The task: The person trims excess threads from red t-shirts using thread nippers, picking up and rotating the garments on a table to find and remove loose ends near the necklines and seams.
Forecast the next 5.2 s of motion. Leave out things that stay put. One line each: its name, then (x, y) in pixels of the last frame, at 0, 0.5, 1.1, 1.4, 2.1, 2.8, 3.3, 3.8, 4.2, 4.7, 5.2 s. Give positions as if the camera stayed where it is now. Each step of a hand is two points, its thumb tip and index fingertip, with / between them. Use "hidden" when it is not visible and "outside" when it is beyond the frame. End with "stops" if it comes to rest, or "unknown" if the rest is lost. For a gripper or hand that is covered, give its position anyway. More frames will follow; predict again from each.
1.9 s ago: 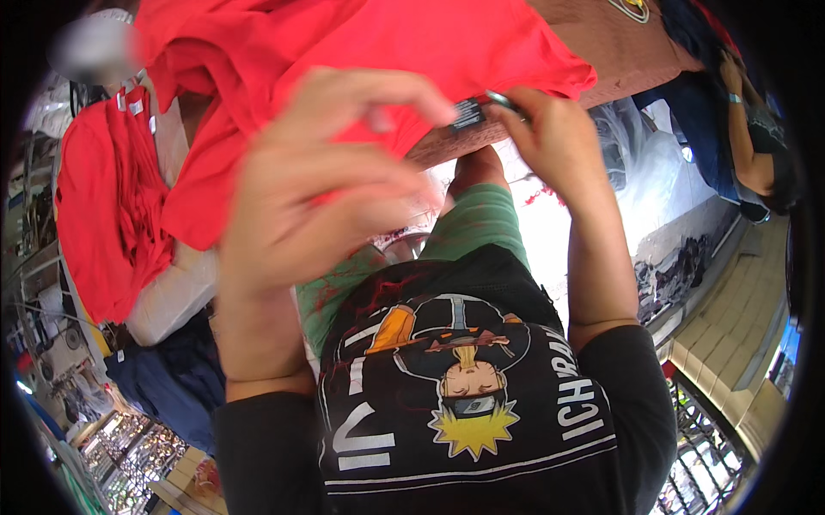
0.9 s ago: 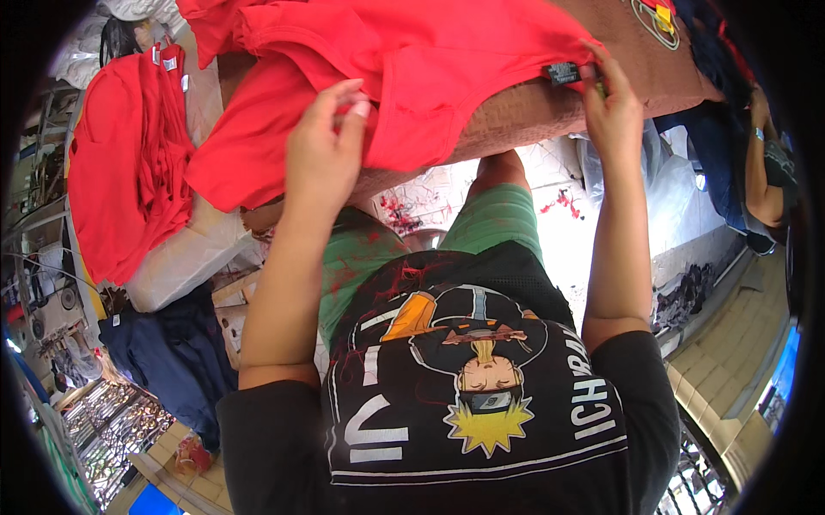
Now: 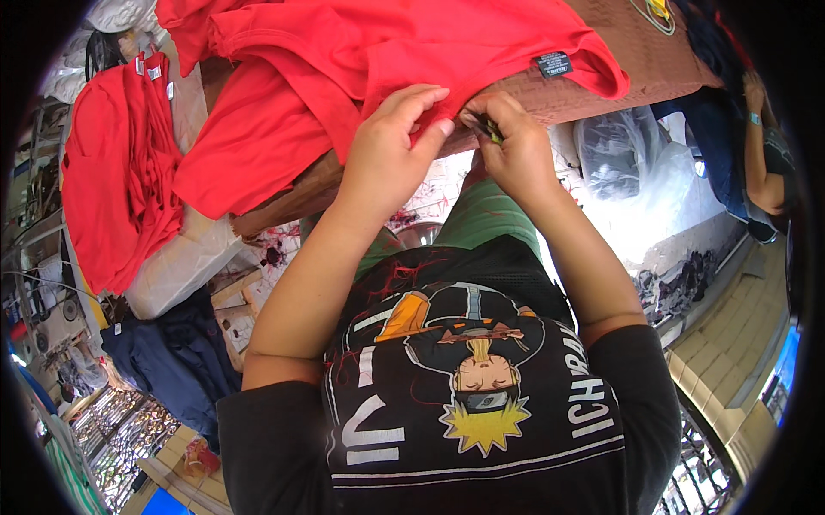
thread nippers: (489, 126) (490, 94) (488, 111) (481, 109) (549, 114) (482, 143) (494, 138) (491, 114) (497, 126) (477, 140) (482, 123)
left hand: (442, 125)/(444, 92) (450, 115)/(443, 106) (446, 97)/(431, 98) (447, 99)/(431, 98) (323, 177)/(362, 193) (436, 138)/(438, 108) (433, 122)/(430, 120) (431, 122)/(432, 117) (431, 126)/(433, 117) (433, 114)/(433, 113) (435, 115)/(436, 114)
right hand: (473, 127)/(469, 110) (462, 97)/(469, 86) (477, 122)/(477, 102) (468, 119)/(472, 107) (511, 117)/(514, 100) (453, 146)/(453, 131) (472, 142)/(464, 119) (461, 119)/(459, 113) (463, 126)/(461, 107) (459, 147)/(460, 124) (471, 130)/(482, 116)

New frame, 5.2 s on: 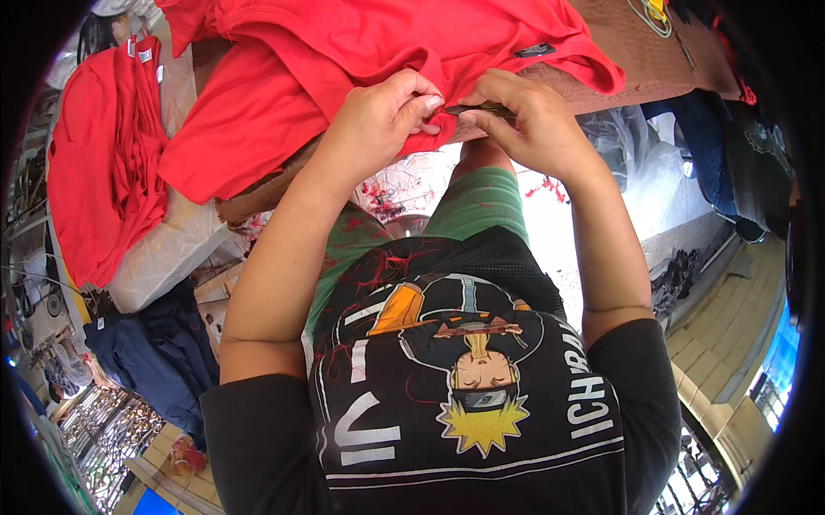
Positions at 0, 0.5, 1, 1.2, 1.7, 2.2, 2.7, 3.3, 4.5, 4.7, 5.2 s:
red t-shirt: (361, 49) (364, 43) (364, 52) (367, 49) (368, 49) (368, 49) (360, 49) (359, 39) (374, 30) (377, 47) (380, 45)
thread nippers: (480, 111) (478, 91) (494, 119) (490, 109) (487, 102) (482, 118) (484, 103) (501, 59) (462, 108) (555, 102) (542, 109)
left hand: (432, 101)/(432, 100) (416, 76)/(417, 79) (421, 146)/(429, 122) (443, 134)/(452, 99) (432, 93)/(427, 91) (431, 122)/(425, 128) (379, 133)/(341, 80) (419, 103)/(436, 68) (423, 110)/(417, 116) (362, 213)/(366, 198) (380, 47)/(377, 41)
right hand: (468, 117)/(479, 103) (468, 100)/(476, 83) (481, 126)/(464, 95) (479, 117)/(462, 92) (472, 116)/(471, 92) (473, 129)/(475, 108) (480, 115)/(461, 88) (463, 63)/(460, 54) (471, 116)/(483, 101) (516, 109)/(533, 90) (480, 107)/(478, 104)

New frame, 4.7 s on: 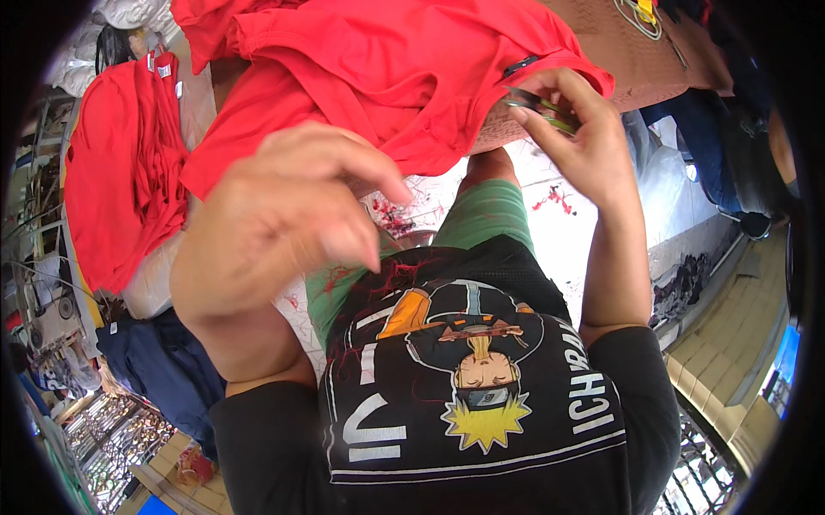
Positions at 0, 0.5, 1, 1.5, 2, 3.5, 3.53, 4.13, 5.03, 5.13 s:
thread nippers: (544, 111) (532, 118) (490, 116) (490, 114) (491, 118) (489, 130) (493, 126) (466, 113) stops
left hand: (372, 209)/(375, 200) (384, 70)/(380, 64) (431, 126)/(424, 109) (404, 121)/(405, 128) (439, 134)/(427, 119) (430, 131)/(420, 108) (430, 131)/(420, 108) (420, 111)/(414, 102) (423, 111)/(417, 100) (419, 105)/(414, 99)
right hand: (508, 120)/(523, 101) (476, 120)/(474, 118) (461, 123)/(465, 130) (461, 120)/(470, 134) (465, 124)/(469, 126) (468, 132)/(475, 116) (471, 128)/(480, 108) (450, 117)/(456, 110) stops

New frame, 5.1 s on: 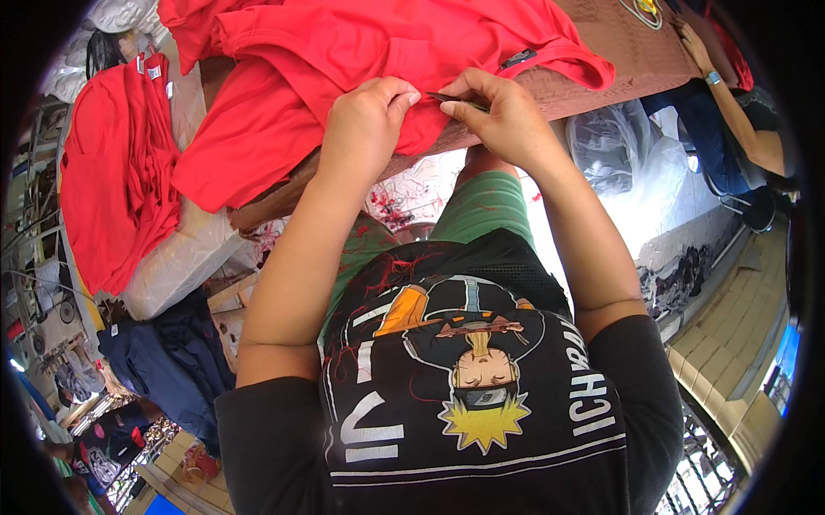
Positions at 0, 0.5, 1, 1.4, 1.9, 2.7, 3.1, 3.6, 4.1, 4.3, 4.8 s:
red t-shirt: (371, 59) (369, 60) (369, 56) (366, 63) (358, 64) (357, 61) (361, 57) (358, 59) (356, 60) (355, 59) (388, 36)
thread nippers: (459, 99) (456, 99) (453, 92) (457, 97) (466, 98) (471, 89) (466, 93) (461, 94) (457, 81) (465, 77) (428, 78)
left hand: (412, 96)/(407, 90) (419, 103)/(411, 89) (414, 82)/(404, 81) (400, 146)/(394, 148) (426, 115)/(416, 104) (422, 102)/(416, 94) (422, 80)/(422, 80) (397, 116)/(401, 115) (378, 166)/(378, 157) (353, 226)/(349, 215) (406, 100)/(397, 61)
right hand: (445, 107)/(448, 97) (444, 107)/(447, 96) (447, 101)/(447, 95) (457, 104)/(462, 89) (447, 103)/(454, 92) (444, 90)/(451, 89) (444, 94)/(453, 85) (459, 100)/(467, 86) (447, 89)/(451, 76) (451, 88)/(454, 73) (409, 88)/(415, 80)

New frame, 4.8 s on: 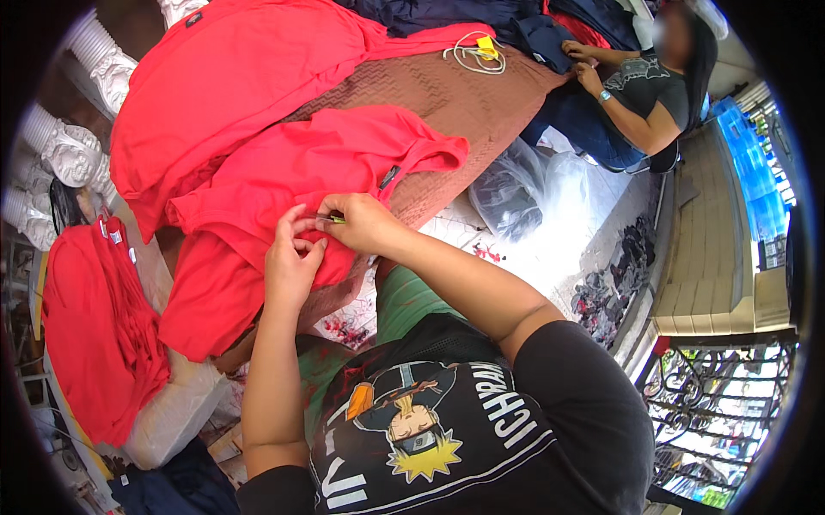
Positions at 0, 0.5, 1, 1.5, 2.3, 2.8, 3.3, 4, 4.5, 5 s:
red t-shirt: (294, 193) (274, 213) (273, 222) (273, 228) (274, 228) (260, 227) (257, 222) (275, 215) (290, 220) (296, 215)
thread nippers: (333, 218) (349, 212) (341, 232) (348, 217) (368, 215) (364, 142) (505, 30) (419, 133) (372, 208) (396, 213)
left hand: (322, 241)/(306, 211) (317, 225)/(320, 223) (313, 224)/(319, 222) (319, 294)/(306, 278) (331, 278)/(323, 261) (244, 229)/(257, 230) (350, 332)/(348, 301) (272, 262)/(272, 252) (319, 247)/(307, 214) (344, 249)/(343, 222)
right hand: (321, 230)/(324, 222) (333, 229)/(338, 216) (333, 242)/(338, 238) (335, 229)/(344, 212) (345, 245)/(343, 211) (335, 161)/(343, 173) (480, 42)/(479, 30) (430, 136)/(407, 122) (352, 227)/(356, 229) (369, 225)/(369, 226)

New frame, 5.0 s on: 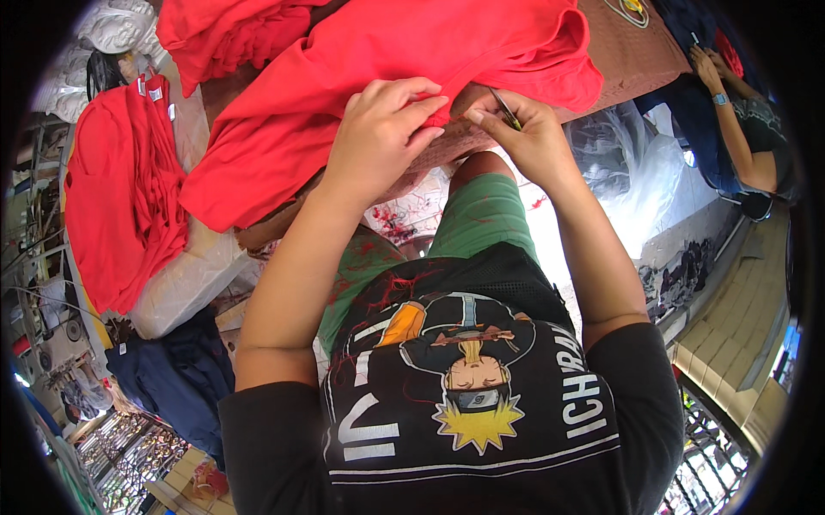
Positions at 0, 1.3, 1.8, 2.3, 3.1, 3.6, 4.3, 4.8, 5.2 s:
red t-shirt: (384, 75) (372, 86) (379, 88) (379, 90) (380, 91) (372, 90) (369, 87) (365, 85) (362, 87)
thread nippers: (507, 112) (467, 118) (516, 109) (468, 121) (458, 132) (475, 102) (456, 117) (435, 126) (417, 140)
left hand: (431, 132)/(440, 101) (439, 108)/(427, 113) (394, 158)/(383, 174) (432, 144)/(426, 127) (425, 133)/(422, 125) (378, 165)/(371, 150) (372, 195)/(366, 204) (383, 150)/(379, 140) (389, 163)/(388, 152)
right hand: (471, 114)/(470, 116) (459, 128)/(460, 113) (496, 121)/(493, 102) (460, 130)/(459, 118) (455, 139)/(451, 122) (467, 116)/(467, 95) (442, 126)/(436, 112) (426, 133)/(420, 120) (422, 144)/(419, 129)

